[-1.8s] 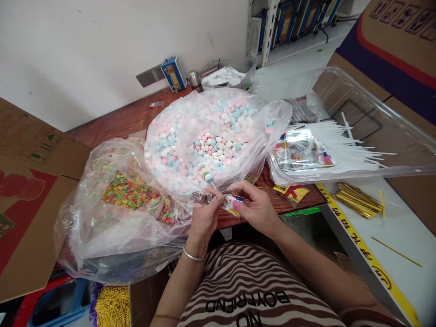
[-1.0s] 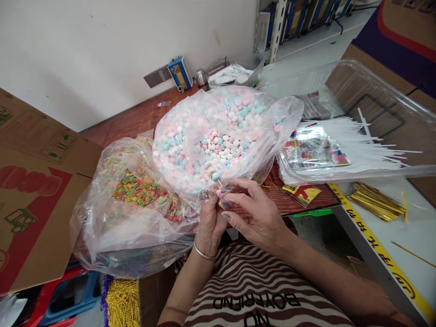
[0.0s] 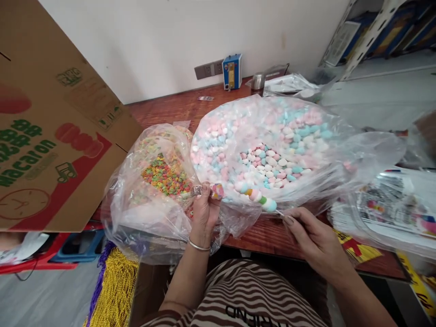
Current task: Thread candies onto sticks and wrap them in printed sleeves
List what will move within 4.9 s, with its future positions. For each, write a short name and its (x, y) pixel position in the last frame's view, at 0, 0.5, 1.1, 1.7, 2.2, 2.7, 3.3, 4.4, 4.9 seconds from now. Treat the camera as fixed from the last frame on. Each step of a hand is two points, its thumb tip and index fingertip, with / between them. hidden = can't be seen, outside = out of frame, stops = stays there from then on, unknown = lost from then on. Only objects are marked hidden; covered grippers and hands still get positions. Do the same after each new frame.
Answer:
candy skewer with pastel marshmallows: (260, 198) (261, 205) (267, 210) (260, 216) (271, 216) (276, 219) (285, 215) (275, 218) (271, 209)
clear printed candy sleeve: (208, 191) (216, 194) (228, 196) (235, 194) (251, 191) (260, 194) (267, 190) (259, 198) (262, 197)
left hand: (212, 185)/(208, 189) (222, 187)/(218, 190) (237, 191)/(230, 192) (244, 181)/(243, 186) (260, 183)/(265, 190) (276, 188)/(274, 196) (280, 187)/(282, 198) (255, 174)/(267, 182) (269, 179)/(267, 189)
right hand: (286, 218)/(282, 222) (296, 228)/(290, 230) (302, 234)/(296, 233) (280, 245)/(267, 241) (291, 242)/(276, 243) (282, 244)/(276, 241) (294, 234)/(286, 243) (290, 239)/(285, 251) (283, 231)/(279, 225)

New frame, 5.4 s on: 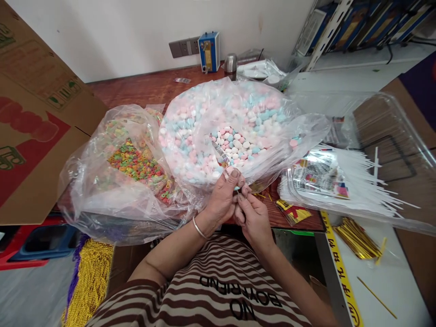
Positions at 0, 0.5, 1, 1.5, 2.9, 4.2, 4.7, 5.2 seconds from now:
candy skewer with pastel marshmallows: (230, 176) (221, 182) (223, 182) (230, 181) (233, 181) (234, 184) (228, 183) (232, 181)
clear printed candy sleeve: (224, 163) (215, 173) (218, 174) (225, 172) (227, 171) (230, 178) (226, 179) (229, 174)
left hand: (238, 169)/(239, 176) (208, 145)/(214, 156) (217, 153)/(222, 158) (237, 169)/(228, 166) (241, 183)/(232, 172) (245, 175)/(232, 173) (228, 156)/(226, 161) (237, 164)/(238, 173)
right hand: (240, 195)/(236, 204) (233, 206)/(231, 199) (238, 199)/(235, 210) (238, 204)/(238, 202) (245, 205)/(236, 212) (246, 203)/(240, 201) (241, 203)/(239, 200) (239, 202)/(237, 211)

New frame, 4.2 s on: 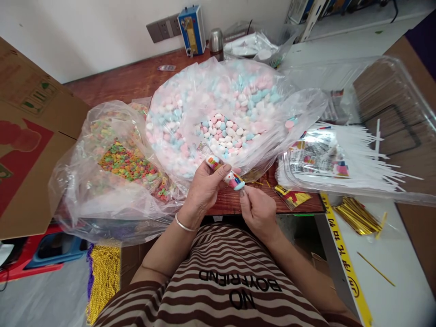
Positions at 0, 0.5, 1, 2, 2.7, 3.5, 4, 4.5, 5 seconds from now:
candy skewer with pastel marshmallows: (228, 175) (221, 175) (224, 173) (229, 160) (227, 154) (216, 155) (216, 157) (218, 154) (215, 159)
clear printed candy sleeve: (222, 170) (218, 171) (220, 166) (227, 154) (225, 148) (214, 151) (214, 153) (217, 151) (212, 157)
left hand: (236, 165)/(225, 164) (216, 147)/(217, 152) (226, 154)/(230, 164) (239, 176)/(239, 182) (227, 178)/(233, 174) (225, 172)/(229, 175) (231, 176)/(229, 182) (228, 172)/(225, 176) (232, 175)/(231, 178)
right hand: (242, 193)/(236, 192) (237, 194)/(235, 191) (234, 193)/(233, 203) (239, 185)/(235, 182) (234, 188)/(232, 197) (229, 192)/(232, 203) (234, 177)/(229, 176) (231, 179)/(229, 180) (237, 177)/(235, 187)

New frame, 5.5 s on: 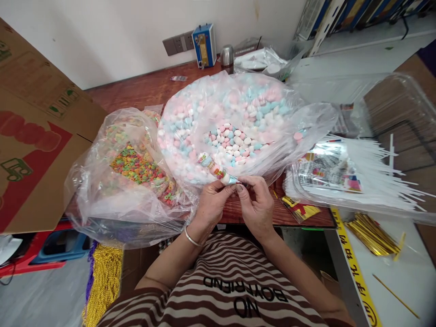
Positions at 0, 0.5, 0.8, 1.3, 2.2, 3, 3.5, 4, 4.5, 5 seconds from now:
candy skewer with pastel marshmallows: (219, 173) (227, 167) (229, 172) (224, 173) (215, 197) (247, 207) (247, 194) (239, 188) (243, 190) (239, 183)
clear printed candy sleeve: (217, 170) (225, 164) (228, 168) (222, 170) (218, 195) (250, 206) (249, 192) (241, 186) (246, 188) (241, 180)
gold twist tie: hidden hidden hidden hidden (270, 195) (237, 213) (232, 209) (229, 205) (230, 202) (228, 200)
left hand: (240, 186)/(237, 187) (237, 186)/(233, 186) (239, 188)/(237, 185) (236, 190)/(239, 186) (207, 206)/(209, 208) (227, 211)/(232, 211) (234, 207)/(232, 208) (231, 202)/(228, 204) (226, 203)/(231, 202) (228, 200)/(231, 202)
right hand: (241, 186)/(240, 181) (237, 186)/(237, 193) (239, 189)/(240, 193) (235, 189)/(234, 189) (270, 198)/(266, 199) (244, 218)/(243, 226) (239, 208)/(238, 213) (233, 205)/(230, 205) (233, 205)/(234, 210) (230, 200)/(230, 206)

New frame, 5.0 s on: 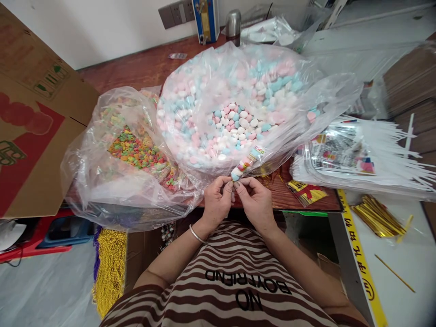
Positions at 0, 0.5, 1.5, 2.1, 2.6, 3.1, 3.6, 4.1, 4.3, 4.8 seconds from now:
candy skewer with pastel marshmallows: (245, 164) (260, 169) (195, 211) hidden hidden hidden hidden hidden hidden hidden
clear printed candy sleeve: (248, 162) (258, 167) (198, 209) hidden hidden hidden hidden hidden hidden hidden
gold twist tie: (234, 183) (266, 172) hidden hidden hidden hidden hidden hidden hidden hidden
white plastic stick: hidden hidden hidden hidden hidden (426, 123) (258, 172) (234, 172) (236, 167) (257, 156)
left hand: (234, 183)/(236, 185) (243, 213)/(255, 213) (155, 231)/(165, 184) (179, 212)/(181, 195) (242, 195)/(251, 185) (248, 187)/(255, 179) (255, 164)/(260, 157) (230, 165)/(231, 157) (216, 160)/(216, 157) (247, 193)/(261, 186)
right hand: (236, 182)/(236, 189) (266, 179)/(261, 180) (179, 220)/(180, 219) (189, 239)/(191, 237) (385, 140)/(378, 145) (399, 150)/(387, 152) (266, 187)/(262, 193) (242, 182)/(241, 187) (254, 182)/(253, 177) (260, 140)/(254, 139)

